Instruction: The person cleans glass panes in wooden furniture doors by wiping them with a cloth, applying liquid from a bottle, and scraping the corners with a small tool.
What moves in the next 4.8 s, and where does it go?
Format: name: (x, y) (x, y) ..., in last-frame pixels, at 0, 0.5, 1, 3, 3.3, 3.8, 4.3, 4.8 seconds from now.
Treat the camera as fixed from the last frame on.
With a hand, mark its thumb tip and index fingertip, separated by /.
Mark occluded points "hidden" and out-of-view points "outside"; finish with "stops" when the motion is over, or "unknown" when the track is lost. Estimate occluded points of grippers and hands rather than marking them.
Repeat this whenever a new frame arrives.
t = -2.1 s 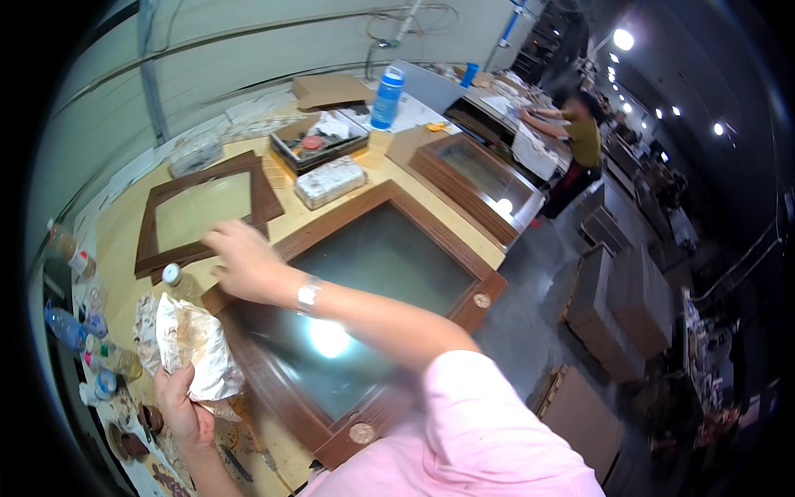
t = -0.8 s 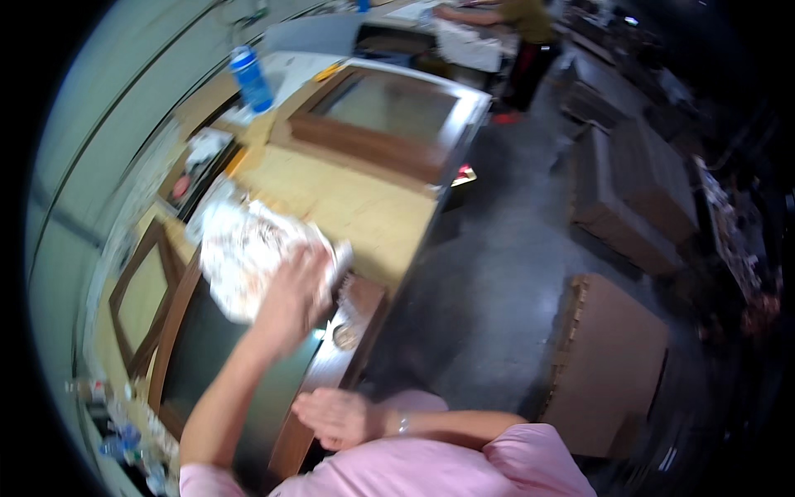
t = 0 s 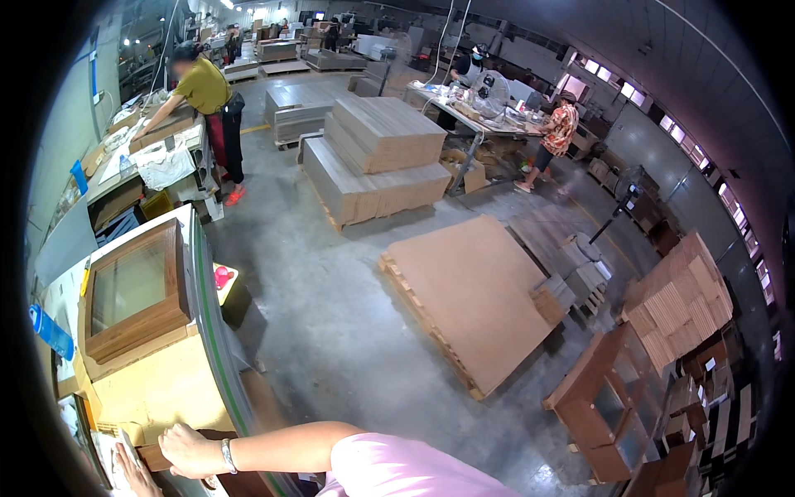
brown wooden door with glass pane: (189, 482) (173, 483) (168, 493) outside outside outside outside outside
stained white cloth: (114, 457) hidden hidden outside outside outside hidden hidden
left hand: (134, 478)/(118, 448) outside/(127, 474) unknown
right hand: (179, 472)/(182, 451) (174, 465)/(178, 451) (174, 467)/(178, 459) (139, 443)/(174, 437) (139, 445)/(175, 437) (141, 447)/(173, 431) (146, 454)/(174, 434) (147, 462)/(171, 441)

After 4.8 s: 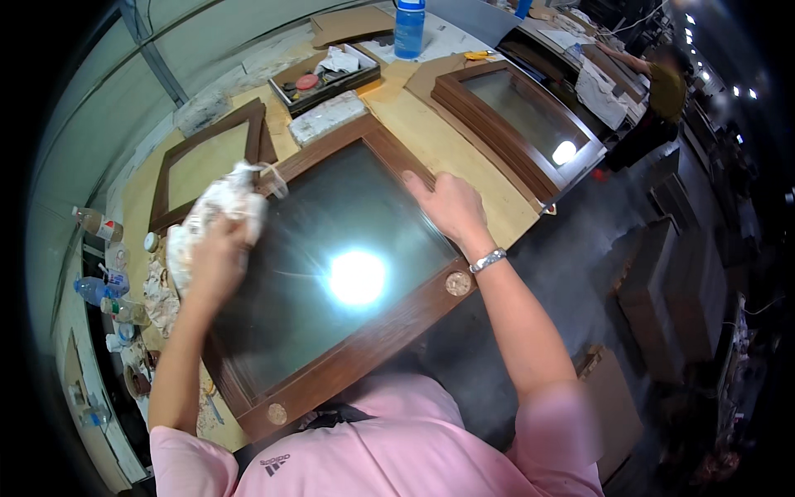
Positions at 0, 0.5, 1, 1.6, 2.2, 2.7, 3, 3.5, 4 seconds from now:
stained white cloth: (217, 224) (223, 251) (212, 234) (273, 177) (198, 262) (230, 359) (223, 348) (226, 347) (191, 300)
left hand: (237, 241)/(248, 228) (284, 246)/(289, 217) (266, 223)/(279, 205) (326, 166)/(347, 156) (251, 252)/(256, 229) (255, 380)/(273, 363) (266, 384)/(279, 363) (263, 384)/(276, 360) (210, 303)/(212, 287)
right hand: (403, 177)/(437, 205) (412, 180)/(448, 199) (408, 189)/(447, 205) (399, 194)/(439, 207) (404, 188)/(444, 206) (416, 187)/(456, 195) stops

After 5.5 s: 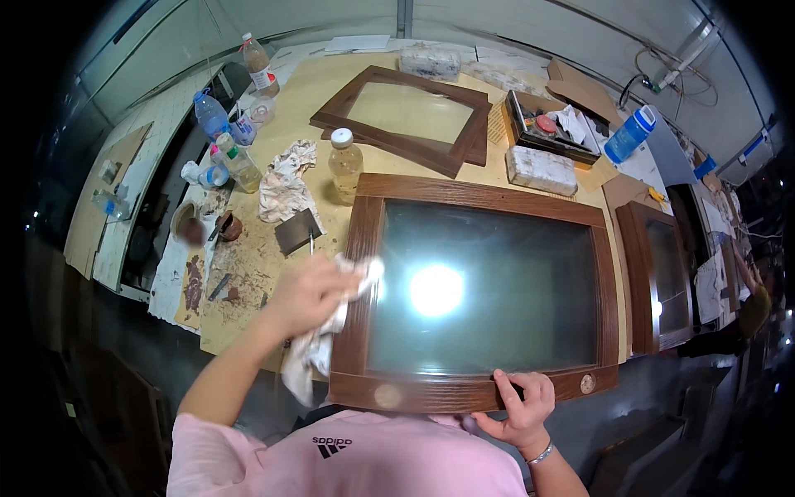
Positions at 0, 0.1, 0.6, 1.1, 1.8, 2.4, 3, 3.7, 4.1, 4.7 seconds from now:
stained white cloth: (325, 323) (336, 263) (336, 234) (340, 259) (329, 288) stops
small gray sanding pad: (232, 294) (232, 294) (232, 294) (232, 294) (228, 293) (323, 175) (342, 168) (335, 167) (324, 175) (225, 281)
left hand: (344, 291)/(358, 284) (356, 225)/(366, 219) (335, 236)/(336, 231) (345, 268)/(346, 249) (229, 304)/(223, 290) (340, 186)/(342, 171) (356, 175)/(361, 170) (352, 174)/(358, 170) (342, 182)/(345, 175) (236, 286)/(233, 286)
right hand: (472, 411)/(497, 372) (473, 409)/(497, 372) (472, 406)/(498, 373) (481, 408)/(504, 373) (507, 363)/(515, 369) stops

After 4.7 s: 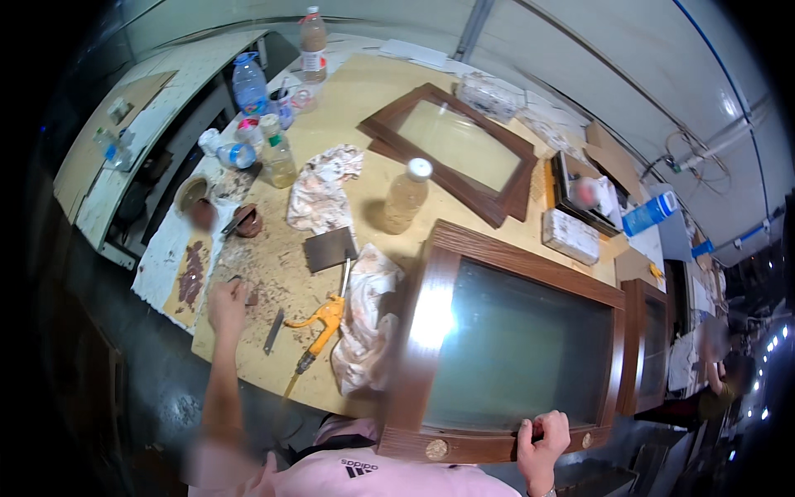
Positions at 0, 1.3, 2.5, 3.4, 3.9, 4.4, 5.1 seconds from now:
stained white cloth: (366, 321) (407, 310) (364, 345) (364, 345) (364, 345) (364, 345) (363, 324)
small gray sanding pad: (236, 281) (264, 304) (462, 249) (482, 266) (484, 263) (260, 264) (278, 290)
left hand: (244, 286)/(241, 284) (402, 300)/(403, 289) (429, 246)/(440, 227) (447, 258)/(456, 250) (452, 259)/(457, 246) (270, 264)/(262, 272) (349, 319)/(350, 302)

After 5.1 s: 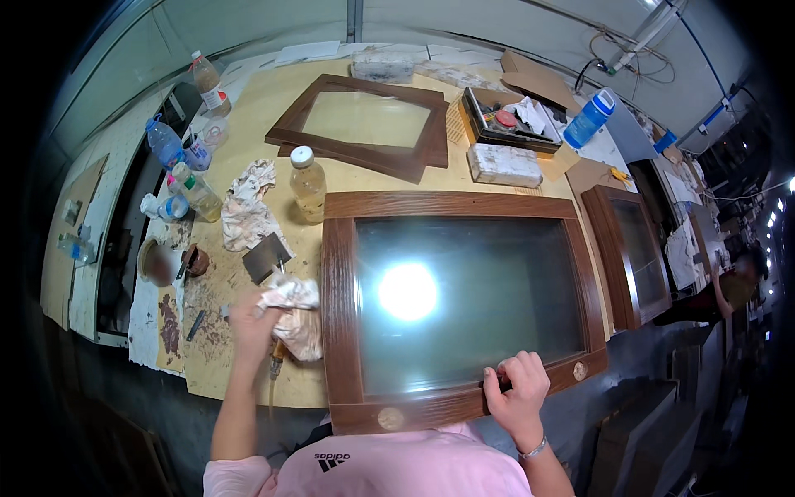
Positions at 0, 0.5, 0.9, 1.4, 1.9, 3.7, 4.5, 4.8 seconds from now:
brown wooden door with glass pane: (470, 302) (475, 304) (474, 302) (467, 298) (470, 302) (450, 301) (458, 296) (469, 292)
stained white cloth: (293, 314) (351, 238) (314, 234) (295, 306) stops
thin metal scraper blade: (243, 348) (243, 348) (243, 348) (243, 348) (242, 341) (333, 359) (225, 356) (219, 354)
left hand: (288, 315)/(285, 298) (360, 285)/(371, 287) (304, 229)/(311, 215) (234, 325)/(231, 315) (241, 353)/(238, 348) (320, 371)/(315, 357) (232, 353)/(229, 345) (268, 303)/(268, 294)
right hand: (490, 371)/(503, 377) (493, 369)/(505, 376) (491, 368)/(503, 375) (491, 372)/(503, 377) (495, 370)/(506, 376) (430, 205)/(455, 201) (487, 338)/(492, 295) (508, 400)/(519, 368)

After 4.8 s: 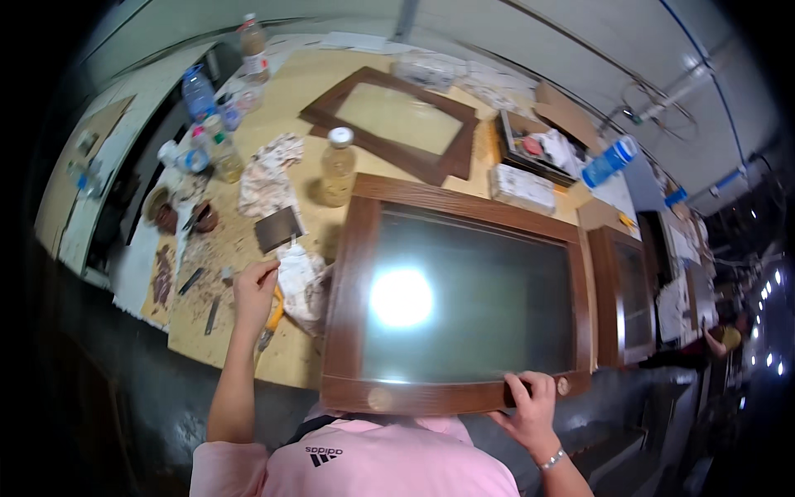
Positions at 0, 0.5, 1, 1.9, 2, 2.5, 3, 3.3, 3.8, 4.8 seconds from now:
brown wooden door with glass pane: (472, 298) (490, 329) (558, 191) (469, 285) (467, 287) (463, 302) (470, 295) (468, 294) (464, 299) (461, 298)
thin metal scraper blade: (211, 314) (211, 314) (211, 314) (211, 314) (211, 314) (211, 314) (211, 314) (216, 304) (213, 304) (296, 299)
left hand: (272, 274)/(273, 266) (321, 258)/(323, 224) (352, 210)/(345, 206) (346, 320)/(321, 276) (347, 323)/(318, 278) (351, 327)/(320, 288) (222, 307)/(217, 297) (210, 316)/(202, 303) (212, 320)/(204, 312) (288, 319)/(286, 308)
right hand: (491, 409)/(507, 378) (540, 420)/(546, 402) (695, 161)/(693, 155) (485, 186)/(506, 200) (481, 192)/(502, 204) (482, 227)/(503, 213) (562, 235)/(573, 217) (580, 273)/(588, 263) (576, 273)/(579, 278) (562, 250)/(575, 236)

